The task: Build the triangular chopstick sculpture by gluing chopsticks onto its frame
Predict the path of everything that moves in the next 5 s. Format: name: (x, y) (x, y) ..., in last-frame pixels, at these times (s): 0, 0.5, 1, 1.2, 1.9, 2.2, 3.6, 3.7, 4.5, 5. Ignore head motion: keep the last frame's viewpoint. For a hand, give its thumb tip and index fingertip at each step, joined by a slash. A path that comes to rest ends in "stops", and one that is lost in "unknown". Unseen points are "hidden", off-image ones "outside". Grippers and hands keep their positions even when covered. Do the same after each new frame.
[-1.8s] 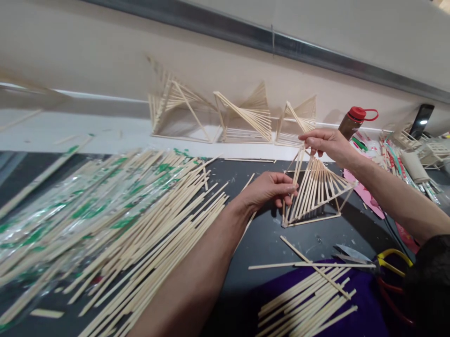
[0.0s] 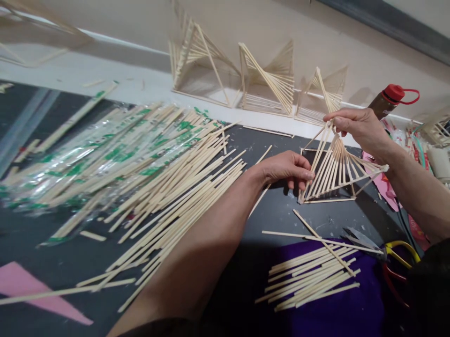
left hand: (315, 180)/(312, 180) (312, 184)/(303, 184) (303, 184)/(300, 194) (309, 188)/(305, 198) (307, 192)/(305, 193) (306, 191)/(303, 184) stops

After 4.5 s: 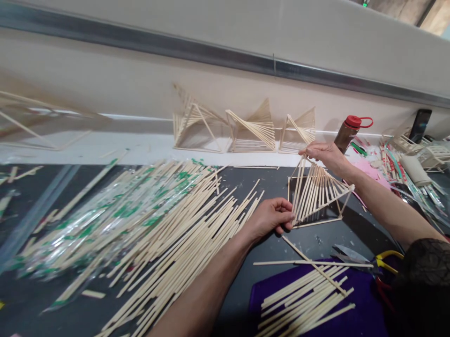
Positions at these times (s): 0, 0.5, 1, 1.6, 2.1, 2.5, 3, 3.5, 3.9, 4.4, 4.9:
right hand: (304, 150)/(300, 157) (305, 156)/(300, 155) (305, 156)/(301, 156) (305, 171)/(304, 171) (306, 154)/(307, 155) (359, 126)/(355, 133) (308, 141)/(300, 156) (306, 139)/(301, 163) (357, 99)/(331, 103) (392, 159)/(369, 137) (334, 235)/(330, 227)

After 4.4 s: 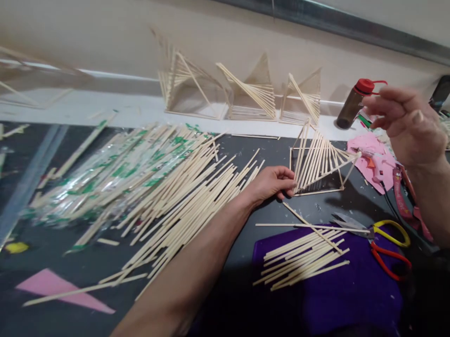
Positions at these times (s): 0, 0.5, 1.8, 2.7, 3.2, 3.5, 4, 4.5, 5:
triangular chopstick sculpture: (320, 162) (320, 162) (309, 161) (312, 157) stops
left hand: (298, 185)/(294, 180) (298, 185)/(296, 181) (313, 190)/(307, 188) stops
right hand: (411, 113)/(384, 91) (333, 202)/(328, 195) (324, 152)/(324, 157) (316, 193)/(313, 192) stops

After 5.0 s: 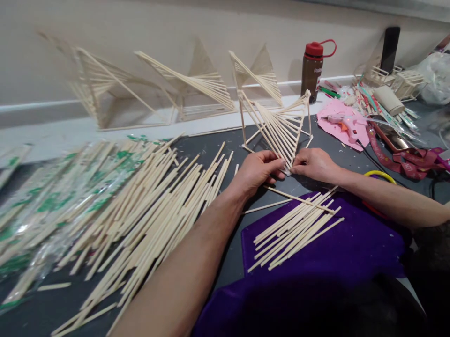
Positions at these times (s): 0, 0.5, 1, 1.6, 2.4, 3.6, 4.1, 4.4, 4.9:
pink hot glue gun: (345, 123) (345, 123) (348, 123) (367, 103) (326, 152) (322, 156) stops
right hand: (292, 169)/(292, 171) (291, 173)/(290, 172) (350, 122)/(355, 131) (365, 118)/(369, 117) (329, 168)/(327, 169) (326, 171)/(332, 179) stops

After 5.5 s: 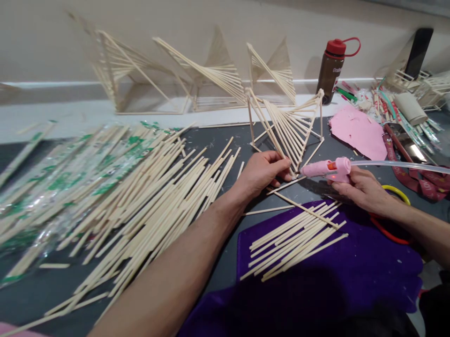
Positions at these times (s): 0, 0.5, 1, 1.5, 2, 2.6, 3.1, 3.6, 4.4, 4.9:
pink hot glue gun: (333, 169) (333, 171) (337, 165) (335, 166) (335, 166) (339, 162) (337, 164) (336, 164) (349, 155) (356, 147)
left hand: (294, 163)/(290, 167) (294, 163)/(290, 167) (295, 172)/(292, 167) (296, 171)/(291, 168) (294, 171)/(291, 169) (297, 168)/(292, 167) (297, 169)/(292, 169) (297, 167)/(290, 169) (295, 167)/(290, 165) (255, 129)/(248, 118)
right hand: (334, 184)/(336, 190) (333, 185)/(339, 190) (339, 181)/(343, 188) (338, 181)/(348, 189) (338, 182)/(342, 188) (341, 178)/(346, 186) (339, 178)/(344, 187) (339, 179)/(340, 185) (349, 170)/(347, 178) (354, 164)/(346, 162)

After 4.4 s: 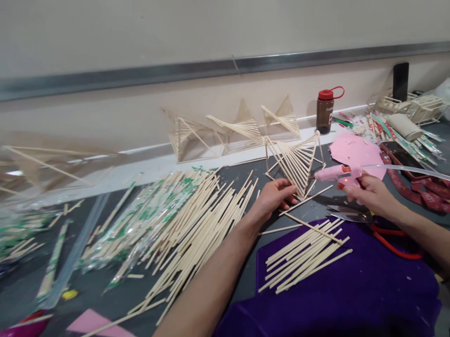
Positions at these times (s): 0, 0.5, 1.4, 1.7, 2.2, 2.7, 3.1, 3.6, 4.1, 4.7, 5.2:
pink hot glue gun: (343, 175) (347, 168) (358, 160) (353, 147) (315, 128) (320, 130) (331, 121) (370, 107) (353, 150) stops
wooden chopstick: (307, 199) (307, 199) (307, 199) (307, 199) (307, 199) (307, 199) (307, 199) (309, 203) (310, 156) (299, 137) (293, 133)
left hand: (300, 189)/(297, 189) (267, 164)/(262, 156) (278, 149)/(278, 146) (275, 149)/(277, 144) (275, 140)/(271, 136) (279, 140)/(276, 139) (278, 164)/(278, 165) (292, 207)/(290, 212) (298, 181)/(296, 180) (303, 160)/(296, 166) (282, 158)/(277, 159)
right hand: (343, 188)/(345, 196) (345, 183)/(342, 181) (356, 177)/(355, 180) (350, 164)/(352, 171) (314, 145)/(316, 146) (316, 145)/(321, 145) (325, 136)/(325, 132) (361, 115)/(363, 116) (349, 158)/(349, 162) (331, 110)/(325, 118) (287, 92)/(288, 97)

